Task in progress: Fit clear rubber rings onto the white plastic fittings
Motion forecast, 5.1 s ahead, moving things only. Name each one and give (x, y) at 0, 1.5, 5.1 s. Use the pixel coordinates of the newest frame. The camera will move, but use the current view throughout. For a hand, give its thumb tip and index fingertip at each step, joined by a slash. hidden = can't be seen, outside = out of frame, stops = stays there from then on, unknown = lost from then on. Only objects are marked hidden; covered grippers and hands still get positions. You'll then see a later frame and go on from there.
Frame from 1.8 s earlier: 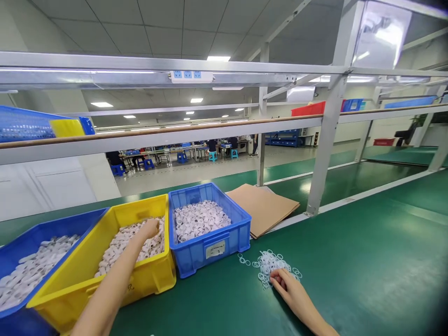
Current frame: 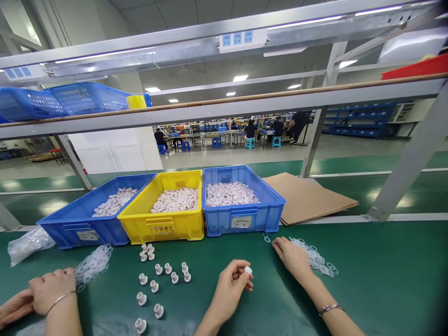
small white plastic fitting: (248, 271) (236, 264) hidden
left hand: (249, 272)/(250, 268) (236, 263)/(235, 266) (83, 249)/(88, 256)
right hand: (275, 244)/(275, 248) (241, 263)/(246, 271) (279, 242)/(279, 245)

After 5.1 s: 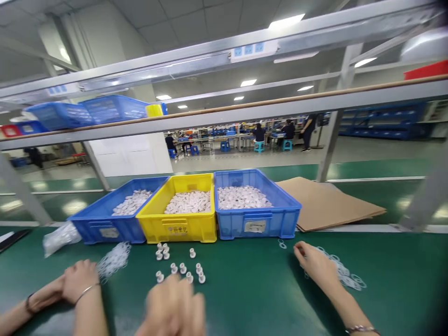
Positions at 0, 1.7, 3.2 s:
right hand: (296, 249)/(296, 252) (299, 251)/(299, 254) (261, 258)/(263, 264)

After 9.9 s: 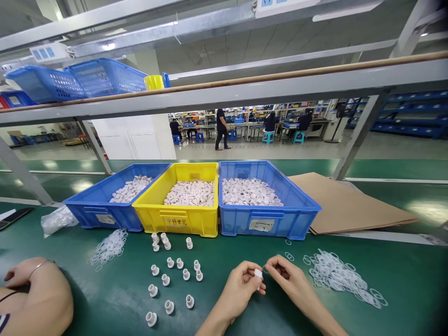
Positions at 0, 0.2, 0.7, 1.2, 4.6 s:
clear rubber ring: (265, 268) (263, 273) (261, 273) (261, 276) hidden
left hand: (266, 277)/(263, 271) (269, 283)/(262, 270) (260, 271)/(255, 270) (262, 277)/(255, 274) (269, 203)/(266, 197)
right hand: (267, 264)/(269, 273) (265, 269)/(267, 278) (264, 272)/(265, 282) (263, 276)/(263, 282) (267, 266)/(268, 271)

